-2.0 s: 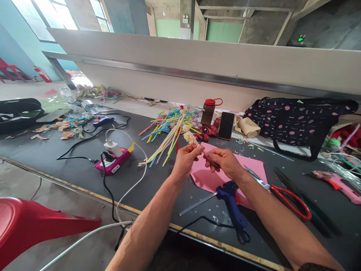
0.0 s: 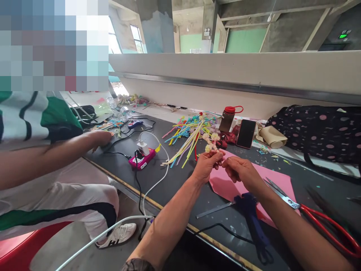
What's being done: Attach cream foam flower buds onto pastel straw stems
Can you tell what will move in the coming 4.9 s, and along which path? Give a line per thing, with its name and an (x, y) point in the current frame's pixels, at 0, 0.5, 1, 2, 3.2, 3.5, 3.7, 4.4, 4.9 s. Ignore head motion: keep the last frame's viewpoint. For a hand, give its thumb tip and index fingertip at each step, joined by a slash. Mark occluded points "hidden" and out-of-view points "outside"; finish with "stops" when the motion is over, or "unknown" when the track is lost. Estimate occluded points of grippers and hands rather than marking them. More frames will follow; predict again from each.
cream flower bud sprig on pastel stem: (214, 153) (215, 151) (217, 151) (217, 151) (225, 154) (228, 154) (228, 153) (221, 148) (222, 150)
left hand: (223, 154)/(225, 155) (224, 155)/(222, 160) (225, 157)/(220, 163) (226, 156)/(221, 163) (229, 160)/(228, 166) (230, 160)/(230, 166) (230, 158)/(228, 167) (226, 155)/(226, 160) (225, 155)/(222, 161)
right hand: (227, 160)/(224, 169) (226, 164)/(227, 174) (224, 168)/(228, 175) (226, 161)/(225, 168) (228, 158)/(226, 157) (229, 159)/(227, 155) (229, 157)/(227, 156) (223, 161)/(222, 166) (221, 163)/(221, 168)

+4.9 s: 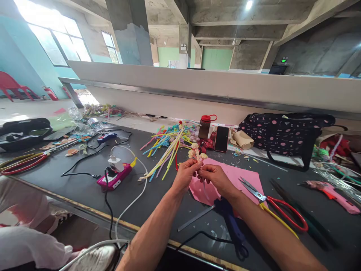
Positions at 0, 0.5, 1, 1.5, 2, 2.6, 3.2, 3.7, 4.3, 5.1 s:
cream flower bud sprig on pastel stem: (199, 158) (198, 157) (199, 160) (207, 164) (207, 165) (211, 172) (210, 174) (203, 163) (207, 167) (199, 159)
left hand: (202, 163)/(200, 169) (200, 161)/(201, 167) (204, 165)/(202, 171) (210, 173)/(207, 179) (210, 173)/(207, 178) (213, 179)/(209, 184) (212, 180)/(208, 183) (208, 166)/(205, 172) (207, 166)/(209, 174) (204, 166)/(203, 165)
right hand: (199, 171)/(200, 176) (200, 170)/(200, 175) (210, 160)/(207, 161) (209, 163)/(210, 163) (210, 161)/(209, 163) (217, 172)/(214, 170) (215, 171)/(212, 174) (222, 155)/(220, 145) (211, 161)/(209, 161) (210, 161)/(207, 166)

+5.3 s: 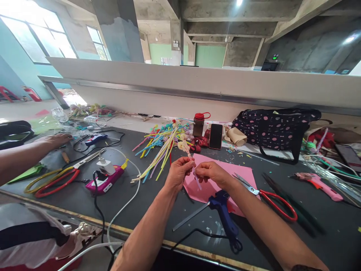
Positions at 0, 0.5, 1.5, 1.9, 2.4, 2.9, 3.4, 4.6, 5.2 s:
cream flower bud sprig on pastel stem: (189, 155) (188, 155) (188, 156) (189, 156) (189, 159) (185, 159) (177, 156) (180, 158) (181, 158)
scissors with red and yellow handles: (258, 193) (258, 193) (258, 193) (258, 193) (258, 194) (274, 195) (212, 191) (202, 184) (205, 182)
left hand: (195, 162)/(194, 161) (195, 161)/(194, 160) (196, 165)/(196, 161) (197, 164)/(195, 160) (198, 164)/(195, 162) (197, 163)/(194, 162) (190, 158)/(186, 157) (193, 161)/(191, 160) (193, 160)/(191, 160)
right hand: (195, 171)/(196, 176) (197, 174)/(197, 176) (197, 174)/(197, 174) (232, 169)/(232, 171) (277, 214)/(264, 193) (270, 202)/(266, 186) (216, 200)/(204, 193) (205, 186)/(198, 195) (208, 184)/(200, 196)

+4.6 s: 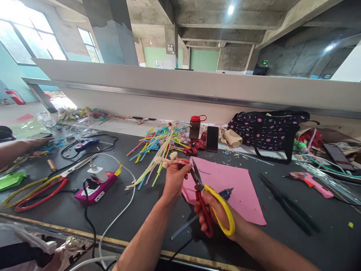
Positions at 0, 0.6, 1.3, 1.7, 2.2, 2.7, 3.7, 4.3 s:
cream flower bud sprig on pastel stem: (178, 162) (179, 162) (196, 172) (197, 172) (198, 163) (206, 165) (216, 166) (206, 172)
scissors with red and yellow handles: (201, 189) (203, 186) (249, 189) (247, 185) (242, 188) (245, 189) stops
left hand: (191, 165)/(189, 164) (191, 164)/(189, 163) (209, 182)/(207, 180) (208, 185)/(208, 180) (205, 176)/(207, 174) (210, 182)/(210, 168) (213, 189)/(209, 188) (207, 178)/(206, 178)
right hand: (203, 190)/(197, 200) (206, 188)/(198, 201) (249, 195)/(240, 186) (249, 190)/(248, 180) (248, 198)/(246, 187) (207, 179)/(207, 180) (211, 174)/(210, 176) (203, 183)/(204, 185)

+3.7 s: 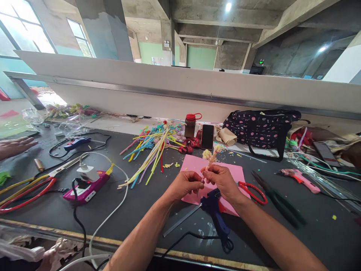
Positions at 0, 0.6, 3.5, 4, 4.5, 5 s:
cream flower bud sprig on pastel stem: (209, 164) (200, 170) (200, 166) (200, 166) (200, 165) (196, 162)
left hand: (206, 187)/(202, 186) (200, 176)/(199, 176) (200, 179)/(200, 178) (200, 179)/(200, 177) (200, 179)/(199, 177) (197, 175)/(197, 175)
right hand: (204, 172)/(203, 175) (196, 181)/(197, 184) unknown

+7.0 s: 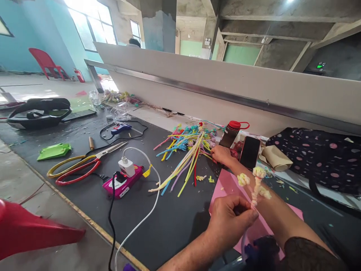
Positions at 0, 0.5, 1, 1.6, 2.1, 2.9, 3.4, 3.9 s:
cream flower bud sprig on pastel stem: (256, 193) (253, 192) (238, 181) (242, 191) (248, 195) (252, 201) stops
left hand: (255, 215)/(254, 217) (255, 214)/(253, 215) (244, 196)/(241, 202) (259, 210)/(248, 211) (256, 206)/(253, 202) (261, 213)/(254, 211) (264, 219)/(255, 218) (263, 216)/(254, 217)
right hand: (214, 156)/(211, 156) (215, 153)/(213, 155) (223, 155)/(221, 151) (256, 222)/(254, 228) (257, 221)/(255, 228) (252, 222)/(249, 229) (253, 223)/(251, 230) (254, 220)/(255, 233)

